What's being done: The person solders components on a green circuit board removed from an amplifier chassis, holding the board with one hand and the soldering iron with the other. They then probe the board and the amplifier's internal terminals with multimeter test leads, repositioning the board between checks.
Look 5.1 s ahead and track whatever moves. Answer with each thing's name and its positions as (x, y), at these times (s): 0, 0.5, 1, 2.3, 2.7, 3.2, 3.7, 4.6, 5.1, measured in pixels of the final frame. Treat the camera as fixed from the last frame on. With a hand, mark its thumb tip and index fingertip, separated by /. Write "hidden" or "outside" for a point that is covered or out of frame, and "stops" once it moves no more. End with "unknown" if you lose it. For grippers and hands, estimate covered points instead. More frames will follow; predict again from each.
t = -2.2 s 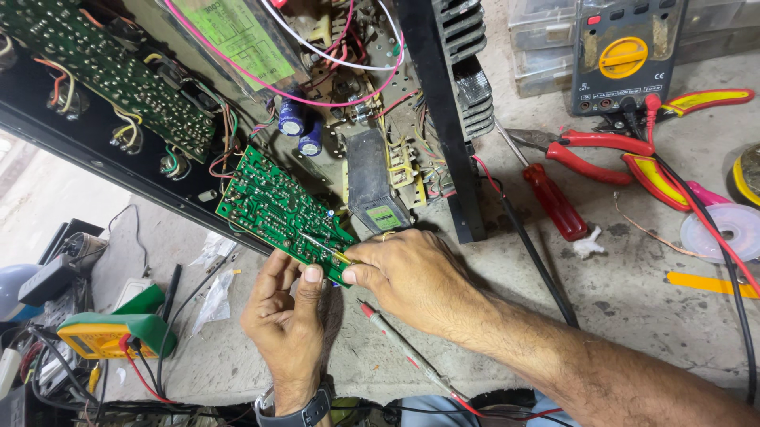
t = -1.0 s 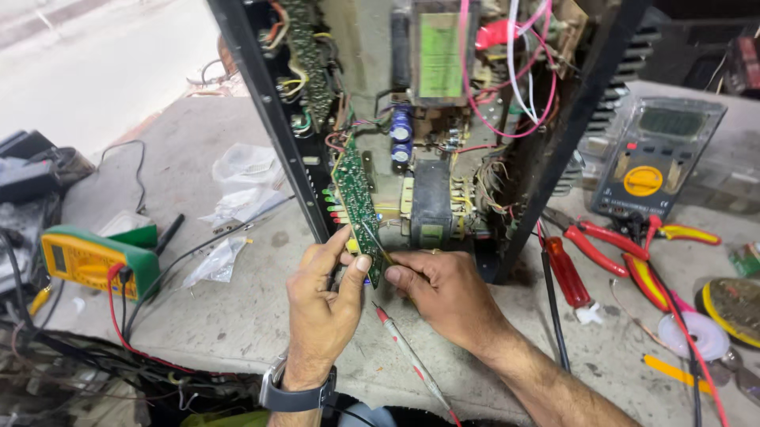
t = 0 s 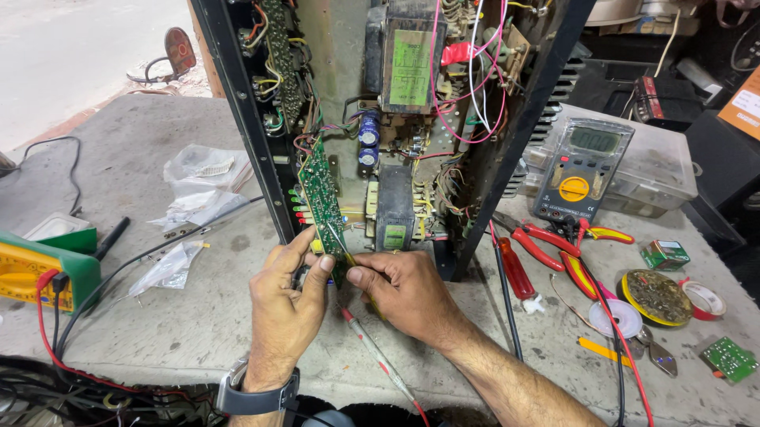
green circuit board: (323, 205) (318, 205) (316, 205) (314, 201) (321, 204) (301, 206) (289, 203) (285, 206) (278, 199)
yellow-handled screwdriver: (350, 259) (345, 259) (346, 260) (393, 286) (435, 292) (457, 312) hidden hidden hidden
red and grey multimeter test probe: (372, 349) (372, 349) (372, 349) (372, 349) (372, 349) (362, 365) (394, 257) (369, 255) (359, 257)
left hand: (328, 260)/(316, 225) (324, 261)/(311, 228) (324, 262)/(310, 228) (320, 258)/(304, 226) (324, 257)/(309, 225) (308, 261)/(299, 230) (299, 261)/(289, 231) (301, 268)/(283, 234) (295, 265)/(283, 233)
right hand: (352, 275)/(345, 258) (343, 274)/(336, 259) (343, 273)/(338, 258) (388, 301)/(394, 281) (419, 332)/(418, 306) (378, 379)/(369, 358) (372, 248)/(374, 228) (359, 261)/(350, 242) (353, 262)/(342, 247)

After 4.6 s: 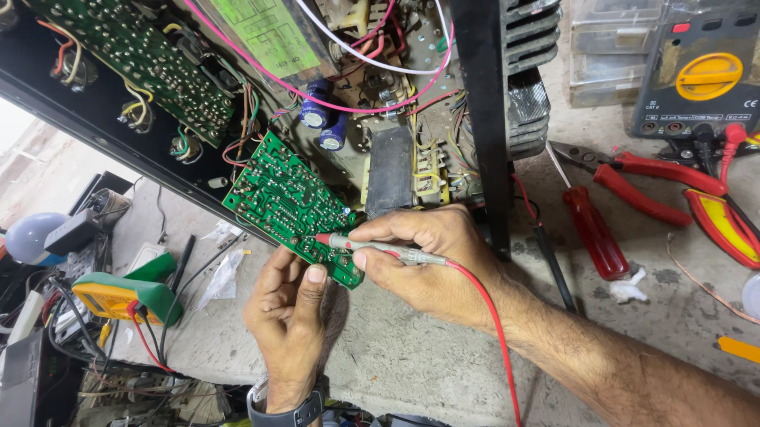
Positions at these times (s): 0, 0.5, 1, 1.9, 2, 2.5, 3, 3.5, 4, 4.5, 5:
red and grey multimeter test probe: (380, 249) (368, 253) (365, 250) (391, 239) (388, 240) (383, 243) (384, 241) (385, 242) (385, 243) (374, 243) (376, 241)
right hand: (363, 261)/(353, 239) (354, 266)/(345, 246) (354, 265)/(344, 244) (370, 247)/(366, 232) (368, 249)/(364, 233) (360, 251)/(356, 236) stops

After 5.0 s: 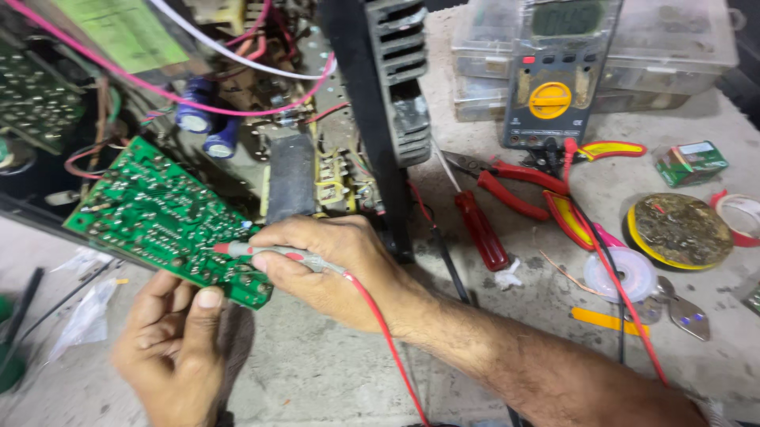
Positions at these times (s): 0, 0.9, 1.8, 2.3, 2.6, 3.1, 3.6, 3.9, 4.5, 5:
green circuit board: (164, 218) (188, 220) (163, 216) (195, 218) (204, 219) (199, 220) (192, 218) (214, 216) (211, 220) (201, 221)
red and grey multimeter test probe: (280, 255) (289, 250) (272, 252) (291, 246) (297, 244) (291, 246) (283, 247) (302, 239) (300, 241) (293, 244)
left hand: (216, 290)/(188, 255) (222, 289)/(197, 254) (218, 288)/(184, 253) (230, 286)/(208, 249) (235, 282)/(214, 245) (232, 288)/(208, 251) (232, 283)/(205, 250) (242, 278)/(224, 246) (239, 279)/(223, 245) (233, 284)/(213, 247)
right hand: (260, 265)/(255, 242) (268, 264)/(262, 245) (258, 264)/(250, 246) (274, 260)/(266, 247) (281, 258)/(271, 245) (272, 262)/(263, 251) (272, 263)/(268, 248) (280, 253)/(272, 240) (280, 257)/(275, 241) (272, 260)/(264, 245)

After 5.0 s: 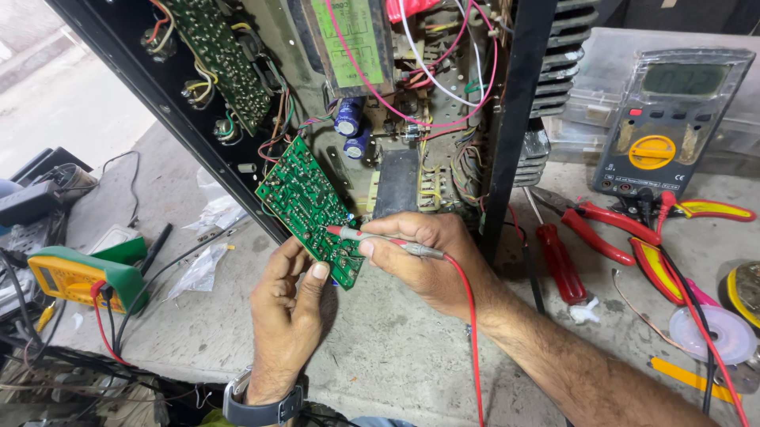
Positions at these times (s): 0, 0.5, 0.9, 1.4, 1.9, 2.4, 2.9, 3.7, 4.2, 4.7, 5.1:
green circuit board: (309, 208) (292, 208) (290, 209) (292, 208) (288, 208) (280, 206) (285, 207) (287, 206) (282, 199) (294, 206) (302, 205)
red and grey multimeter test probe: (385, 241) (375, 245) (374, 246) (374, 246) (373, 247) (381, 253) (372, 255) (372, 254) (361, 256) (378, 256) (399, 280)
left hand: (323, 266)/(312, 232) (313, 270)/(298, 235) (313, 269)/(297, 234) (313, 269)/(297, 234) (311, 270)/(296, 233) (303, 270)/(290, 240) (308, 269)/(294, 238) (307, 272)/(293, 238) (306, 270)/(290, 236) (316, 271)/(302, 235) (319, 269)/(307, 232)
right hand: (367, 250)/(359, 237) (360, 255)/(352, 237) (357, 256)/(352, 234) (358, 257)/(351, 236) (358, 259)/(352, 236) (364, 258)/(353, 242) (355, 267)/(347, 243) (357, 266)/(346, 242) (350, 270)/(346, 247) (363, 270)/(356, 243) (378, 283)/(369, 258)

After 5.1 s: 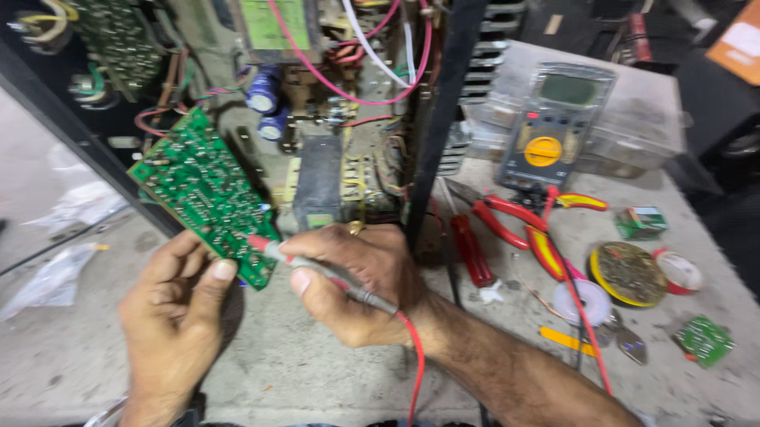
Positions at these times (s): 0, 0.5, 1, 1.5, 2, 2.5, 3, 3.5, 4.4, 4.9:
green circuit board: (205, 192) (237, 188) (251, 190) (247, 189) (248, 187) stops
red and grey multimeter test probe: (323, 273) (376, 334) (369, 330) stops
left hand: (229, 265)/(213, 223) (246, 253)/(233, 216) (265, 250)/(238, 213) (264, 250)/(245, 218) (264, 252)/(246, 223) (264, 255)/(248, 221) (269, 253)/(253, 226) (269, 252)/(251, 218) stops
right hand: (300, 277)/(290, 250) (389, 334)/(357, 313) (598, 120)/(614, 103) (536, 159)/(558, 155) (539, 151)/(558, 158) (550, 148)/(555, 134) (569, 121)/(596, 60) (567, 124)/(595, 47) stops

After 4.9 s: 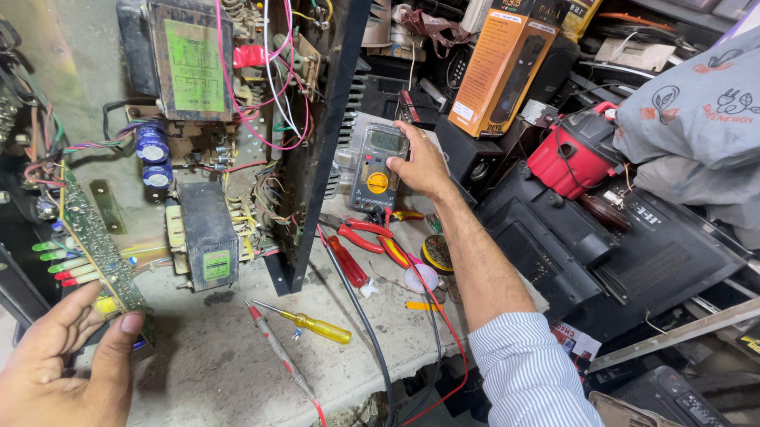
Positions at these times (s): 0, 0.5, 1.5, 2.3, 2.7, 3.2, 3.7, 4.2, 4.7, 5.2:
left hand: (133, 318)/(100, 284) (137, 315)/(97, 283) (138, 313)/(98, 282) (140, 303)/(101, 279) (133, 312)/(94, 281) (125, 316)/(91, 283) (126, 315)/(89, 291) (125, 313)/(90, 283) (126, 308)/(87, 278) (146, 308)/(98, 278)
right hand: (384, 159)/(392, 116) (382, 157)/(391, 115) (382, 157)/(390, 114) (378, 181)/(404, 115) (381, 161)/(399, 110) (382, 162)/(395, 119) (380, 161)/(391, 117) (376, 160)/(387, 114) (376, 160)/(387, 111) (435, 141)/(453, 124)

